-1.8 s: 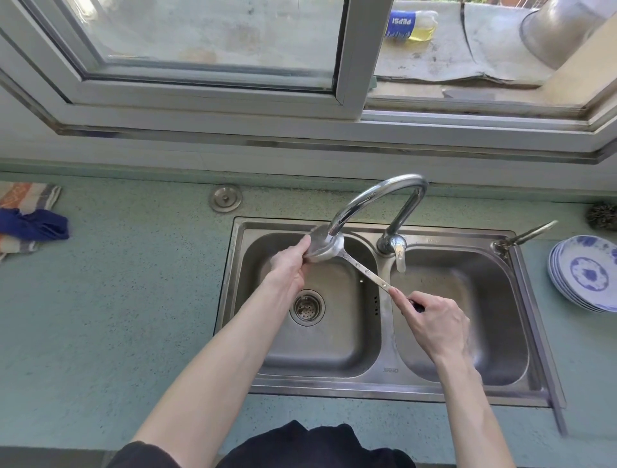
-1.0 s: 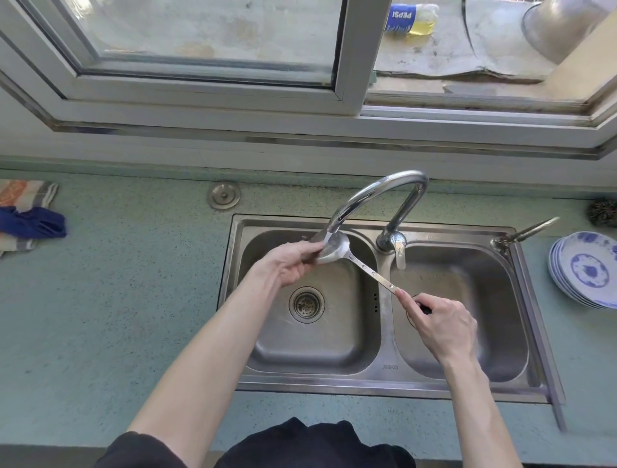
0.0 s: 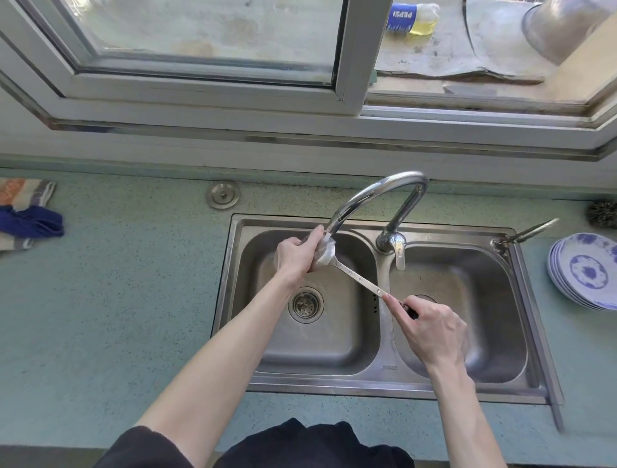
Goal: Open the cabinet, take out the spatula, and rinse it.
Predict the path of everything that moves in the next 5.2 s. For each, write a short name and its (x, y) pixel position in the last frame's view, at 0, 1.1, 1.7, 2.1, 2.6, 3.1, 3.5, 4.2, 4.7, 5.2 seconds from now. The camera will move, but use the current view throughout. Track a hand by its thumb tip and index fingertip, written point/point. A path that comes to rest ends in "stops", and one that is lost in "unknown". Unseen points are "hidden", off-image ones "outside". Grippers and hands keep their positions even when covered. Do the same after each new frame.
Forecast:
steel spatula with blue handle: (366, 284) (367, 286) (362, 266) (339, 245) (330, 247) (313, 230) (321, 220) (327, 249) (339, 271) (351, 288)
left hand: (320, 226)/(313, 251) (309, 219)/(312, 246) (330, 238)/(326, 227) (350, 264)/(353, 235) (307, 247)/(312, 206) (326, 271)/(336, 237) (317, 247)/(320, 234) (332, 247)/(334, 255) (341, 266)/(344, 272) (341, 272)/(346, 277)
right hand: (385, 300)/(414, 327) (387, 302)/(412, 327) (382, 272)/(399, 298) (375, 251)/(372, 271) (357, 260)/(355, 281) (344, 253)/(337, 270) (343, 241)/(334, 258) (326, 266)/(329, 285) (348, 289)/(343, 306) (363, 303)/(359, 321)

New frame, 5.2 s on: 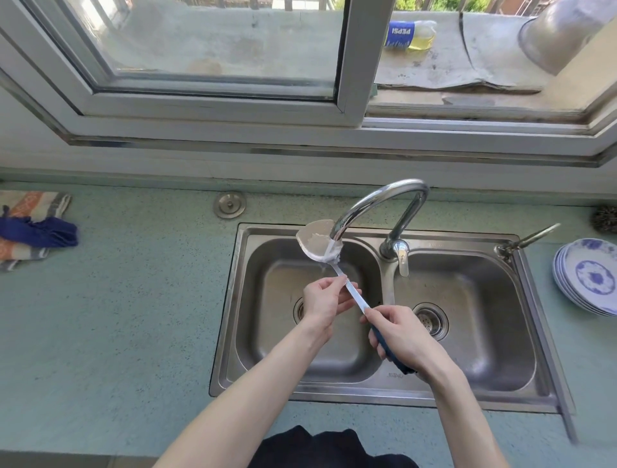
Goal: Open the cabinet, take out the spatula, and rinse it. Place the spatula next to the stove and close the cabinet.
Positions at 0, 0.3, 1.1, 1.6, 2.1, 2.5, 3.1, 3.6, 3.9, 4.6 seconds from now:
steel spatula with blue handle: (355, 294) (348, 303) (341, 301) (336, 296) (324, 296) (322, 303) (324, 324) (238, 400) outside outside
left hand: (345, 279)/(350, 283) (338, 289)/(342, 293) (344, 299)/(344, 297) (339, 295)/(340, 293) (328, 294)/(331, 298) (325, 304)/(322, 305) (323, 315)/(323, 315) (223, 384)/(223, 380) outside outside
right hand: (366, 309)/(363, 327) (361, 318)/(360, 336) (389, 281)/(400, 256) (388, 300)/(398, 263) (335, 327)/(339, 312) (335, 340)/(326, 339) (342, 350)/(335, 352) (262, 426)/(258, 432) outside outside

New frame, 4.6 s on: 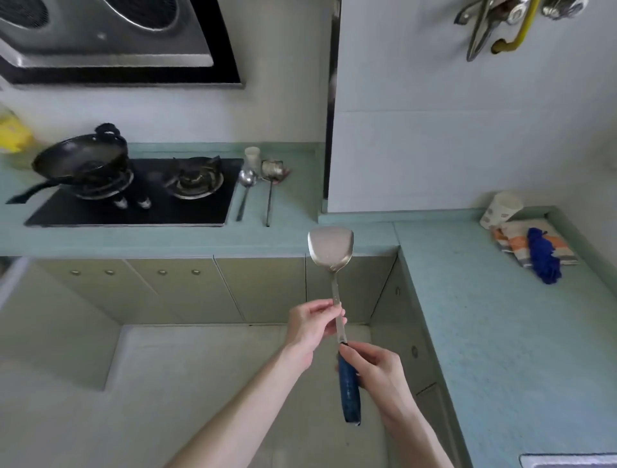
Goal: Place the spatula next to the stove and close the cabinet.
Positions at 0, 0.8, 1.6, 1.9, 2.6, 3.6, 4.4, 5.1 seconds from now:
steel spatula with blue handle: (340, 323) (288, 214) (272, 170) (271, 166) (284, 175) (293, 183) (293, 184) (284, 167)
left hand: (342, 310)/(341, 308) (291, 219)/(292, 217) (277, 179)/(277, 177) (279, 176)/(278, 174) (291, 187)/(291, 184) (299, 192)/(299, 190) (297, 194)/(298, 193) (281, 183)/(280, 181)
right hand: (343, 350)/(337, 357) (292, 241)/(291, 241) (280, 196)/(280, 196) (278, 191)/(279, 191) (289, 202)/(290, 201) (297, 210)/(298, 209) (297, 209)/(298, 210) (292, 189)/(300, 187)

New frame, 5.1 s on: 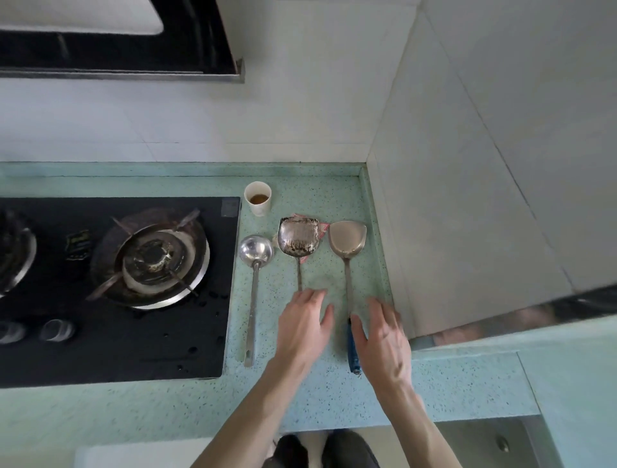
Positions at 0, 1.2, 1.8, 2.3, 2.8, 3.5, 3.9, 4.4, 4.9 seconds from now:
left hand: (331, 303)/(327, 290) outside unknown
right hand: (354, 318)/(367, 307) outside unknown

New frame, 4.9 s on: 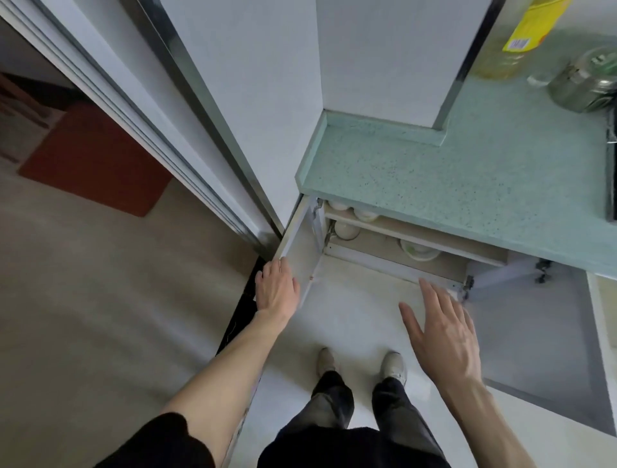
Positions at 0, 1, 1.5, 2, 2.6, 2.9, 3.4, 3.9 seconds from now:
left-hinged cabinet door: (299, 253) (312, 256) (321, 243) (326, 241) (336, 242) (341, 242) (345, 237) (348, 238)
right-hinged cabinet door: (540, 347) (536, 335) (523, 337) (503, 335) (474, 289) (470, 280) (469, 274) (465, 271)
left hand: (293, 280)/(285, 268) (333, 277)/(328, 279) (370, 267)/(371, 262) (385, 267)/(388, 264) (401, 255)/(400, 256) (408, 245)/(404, 250) (416, 229)/(412, 232) (421, 236)/(419, 222)
right hand: (405, 307)/(425, 287) (545, 334)/(576, 326) (584, 362)/(607, 364) (563, 347)/(557, 354) (487, 283)/(487, 285) (482, 262)/(480, 266) (473, 251)/(479, 246) (474, 248)/(477, 240)

